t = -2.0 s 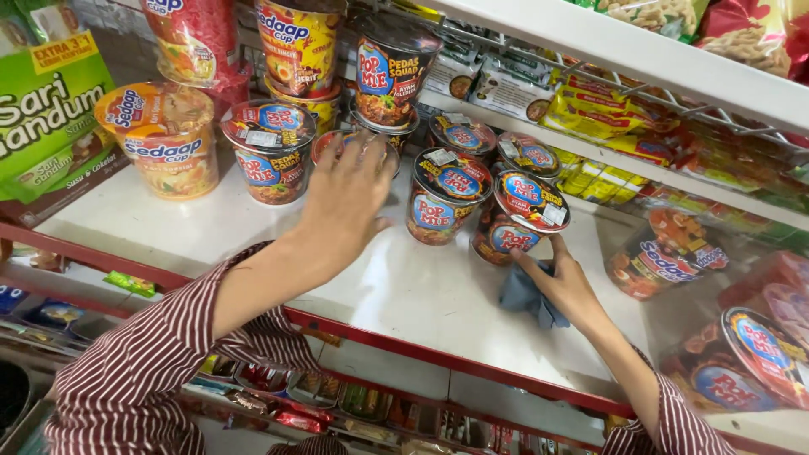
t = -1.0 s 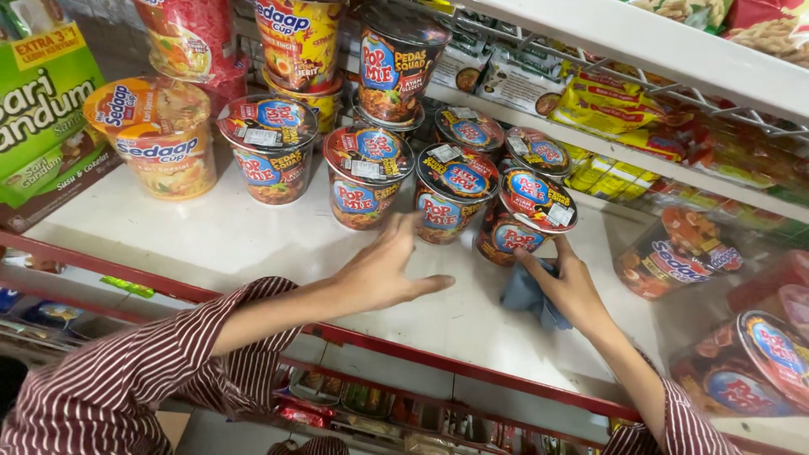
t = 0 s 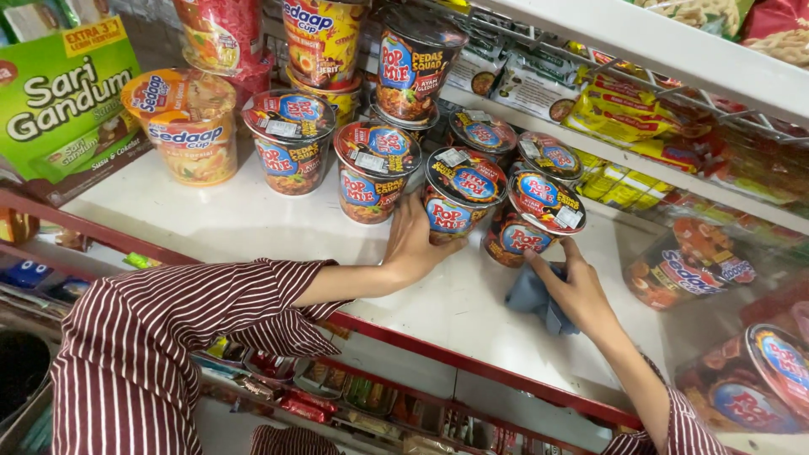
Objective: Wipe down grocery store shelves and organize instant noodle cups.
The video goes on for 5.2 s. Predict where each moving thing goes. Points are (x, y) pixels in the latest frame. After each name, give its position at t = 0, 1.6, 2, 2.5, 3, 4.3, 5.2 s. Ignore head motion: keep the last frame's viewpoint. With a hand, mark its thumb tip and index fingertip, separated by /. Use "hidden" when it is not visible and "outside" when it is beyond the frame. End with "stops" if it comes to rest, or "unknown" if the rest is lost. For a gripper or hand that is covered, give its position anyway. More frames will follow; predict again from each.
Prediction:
blue cleaning cloth: (538, 298) (529, 333) (174, 267) (492, 358) (621, 453) outside hidden
black Pop Mie noodle cup: (459, 196) (496, 216) (496, 216) (496, 216) (496, 216) hidden hidden
black Pop Mie noodle cup: (533, 220) (568, 240) (568, 240) (568, 240) (568, 240) hidden hidden
left hand: (465, 243)/(424, 188) (187, 314)/(212, 282) (182, 302)/(160, 275) (209, 294)/(215, 286) unknown
right hand: (530, 255)/(550, 239) (556, 345)/(533, 311) (226, 295)/(172, 247) (510, 406)/(486, 360) outside outside outside

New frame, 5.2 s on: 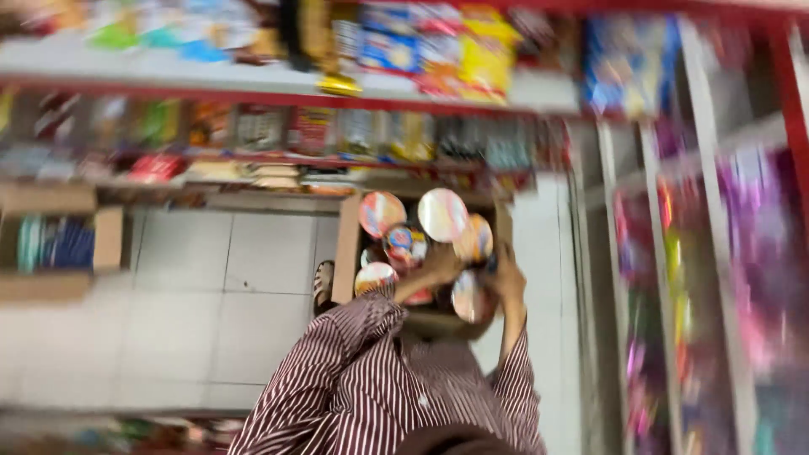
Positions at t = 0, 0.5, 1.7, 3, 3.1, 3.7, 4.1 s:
blue cleaning cloth: hidden hidden (510, 279) (290, 334) (303, 333) (301, 305) (349, 351)
orange Sedaap noodle cup: (471, 238) (502, 316) (348, 413) outside outside outside (128, 415)
left hand: (464, 258)/(455, 237) (479, 238)/(459, 213) (440, 327)/(416, 253) (325, 344)/(246, 319) (318, 338)/(238, 311) (284, 286)/(260, 267) (261, 280)/(271, 257)
right hand: (481, 274)/(502, 240) (504, 315)/(522, 272) (492, 270)/(493, 251) (320, 344)/(270, 337) (331, 347)/(287, 341) (310, 322)/(276, 298) (355, 348)/(345, 337)

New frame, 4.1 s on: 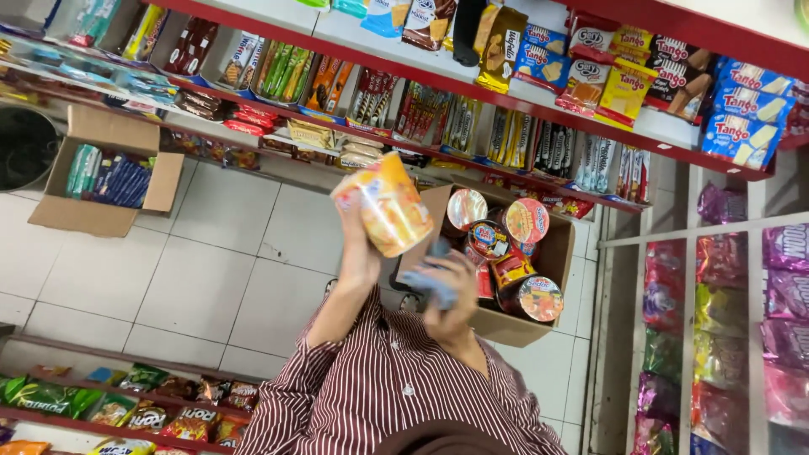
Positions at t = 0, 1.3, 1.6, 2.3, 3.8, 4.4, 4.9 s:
blue cleaning cloth: (432, 281) (472, 246) (493, 250) (437, 266) (480, 267) (459, 267) (468, 238)
orange Sedaap noodle cup: (386, 205) (426, 233) (441, 223) (417, 209) (418, 200) (424, 207) (424, 218)
left hand: (353, 195)/(356, 180) (389, 226)/(421, 191) (429, 226)/(398, 173) (419, 207)/(386, 178) (389, 187)/(422, 181) (438, 226)/(410, 200) (433, 218)/(424, 207)
right hand: (439, 279)/(431, 266) (474, 255)/(461, 240) (484, 249)/(500, 226) (436, 284)/(425, 244) (484, 263)/(482, 250) (476, 261)/(474, 250) (456, 262)/(456, 224)

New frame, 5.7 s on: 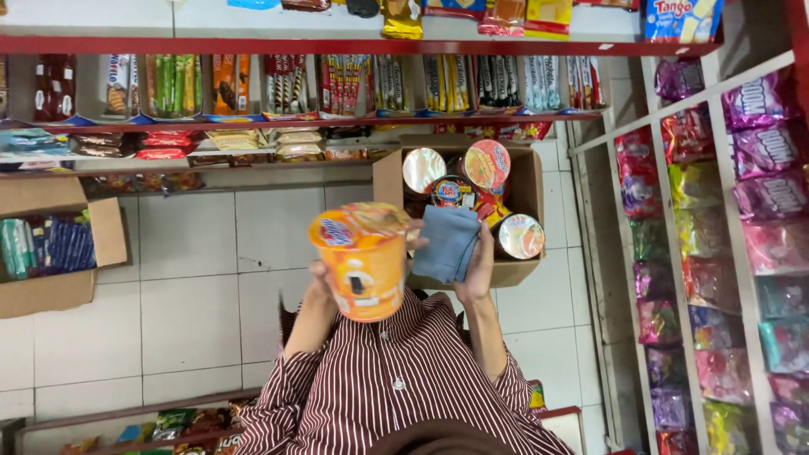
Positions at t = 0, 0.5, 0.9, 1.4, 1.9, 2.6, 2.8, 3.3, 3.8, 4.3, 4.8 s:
blue cleaning cloth: (446, 244) (441, 250) (508, 232) (482, 243) (485, 252) (478, 280) (474, 292) hidden hidden hidden hidden
orange Sedaap noodle cup: (363, 260) (383, 265) (363, 257) (359, 250) (358, 245) (321, 238) (301, 236) (264, 241) (312, 234) (335, 242) (334, 242)
black barcode scanner: (363, 8) (363, 8) (363, 8) (363, 8) (363, 8) (363, 8) (363, 8) outside (478, 246) (426, 304) (432, 296)
left hand: (319, 265)/(357, 245) (354, 265)/(383, 247) (333, 261)/(361, 236) (331, 253)/(356, 231) (331, 249)/(357, 223) (286, 250)/(317, 221) (275, 250)/(293, 224) (243, 249)/(246, 224) (297, 238)/(268, 203) (330, 247)/(296, 205) (331, 247)/(296, 205)
right hand: (486, 227)/(460, 212) (465, 239)/(452, 233) (527, 232)/(520, 237) (512, 268)/(509, 262) (507, 263)/(504, 259) (450, 160)/(460, 148) (377, 28)/outside (404, 6)/outside (484, 254)/(469, 219) (454, 325)/(438, 301) (453, 323)/(444, 302)

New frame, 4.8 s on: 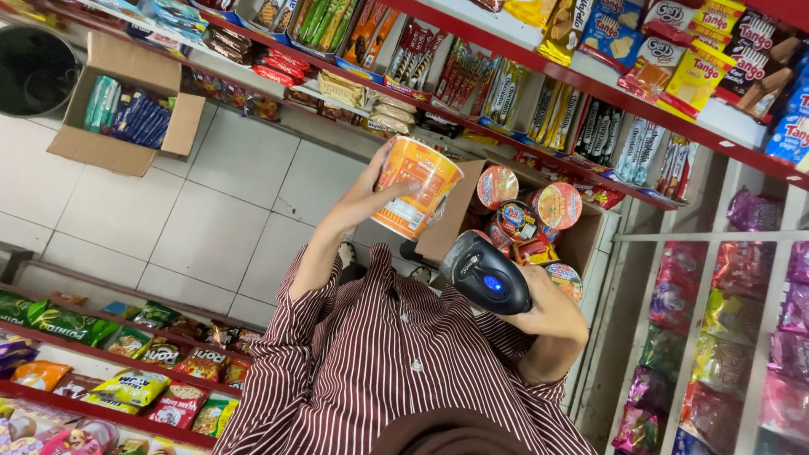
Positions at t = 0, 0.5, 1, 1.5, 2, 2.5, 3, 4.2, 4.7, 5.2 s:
orange Sedaap noodle cup: (415, 187) (391, 198) (315, 249) (270, 209) (148, 85) outside outside outside outside outside
black barcode scanner: (488, 274) (525, 179) outside outside (607, 58) (607, 58) hidden hidden hidden hidden
left hand: (415, 187)/(395, 139) (384, 196)/(376, 168) (303, 251)/(300, 237) (273, 214)/(246, 197) (188, 125)/(59, 58) outside outside outside outside outside
right hand: (494, 311)/(493, 289) (507, 212)/(516, 191) outside (567, 12)/outside (267, 138)/(262, 64) (128, 29)/outside outside unknown

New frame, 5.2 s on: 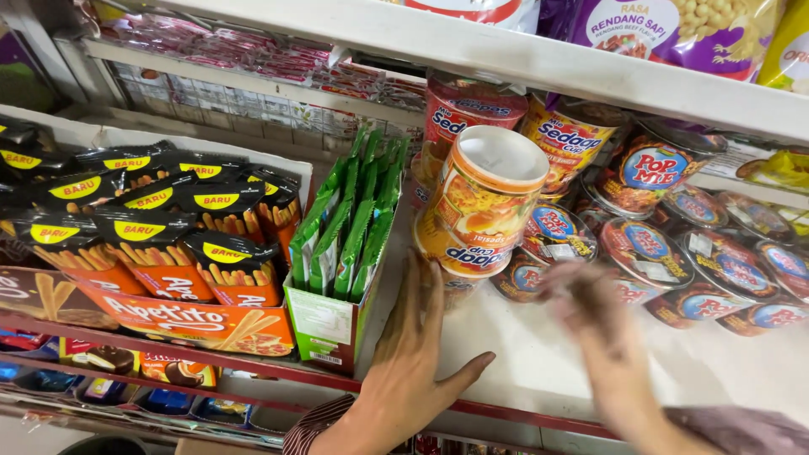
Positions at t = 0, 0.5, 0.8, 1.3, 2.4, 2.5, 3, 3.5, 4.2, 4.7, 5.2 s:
orange Sedaap noodle cup: (482, 200) (480, 204) (477, 201) (475, 202) (450, 185) stops
orange Sedaap noodle cup: (458, 278) (458, 284) (456, 283) (449, 287) (427, 269) stops
black Pop Mie noodle cup: (544, 250) (544, 250) (544, 250) (544, 250) (532, 251) (530, 253) (518, 241) stops
black Pop Mie noodle cup: (632, 265) (632, 265) (632, 265) (632, 265) (632, 265) (632, 265) (632, 265) (599, 265) (622, 270) (609, 242) (618, 244)
black Pop Mie noodle cup: (708, 281) (708, 281) (708, 281) (708, 281) (708, 281) (708, 281) (708, 281) (708, 281) (684, 258) (699, 258) (701, 260)
black Pop Mie noodle cup: (771, 293) (771, 293) (771, 293) (771, 293) (771, 293) (771, 293) (771, 293) (771, 293) (771, 293) (771, 293) (763, 259)
left hand: (489, 358)/(427, 260) (490, 359)/(430, 259) (487, 358)/(424, 258) (473, 350)/(414, 254) (457, 351)/(394, 266) (454, 350)/(391, 266) (440, 345)/(381, 262) (425, 347)/(372, 259) (577, 374)/(549, 297) (607, 303)/(563, 229) (618, 299)/(573, 233)
right hand: (560, 303)/(556, 272) (457, 315)/(485, 242) (463, 312)/(520, 237) (458, 321)/(513, 240) (503, 301)/(535, 253) (500, 303)/(533, 255) (583, 327)/(624, 302) (561, 305)/(606, 265) (652, 306)/(667, 264) (678, 311)/(684, 259) (766, 327)/(790, 266)

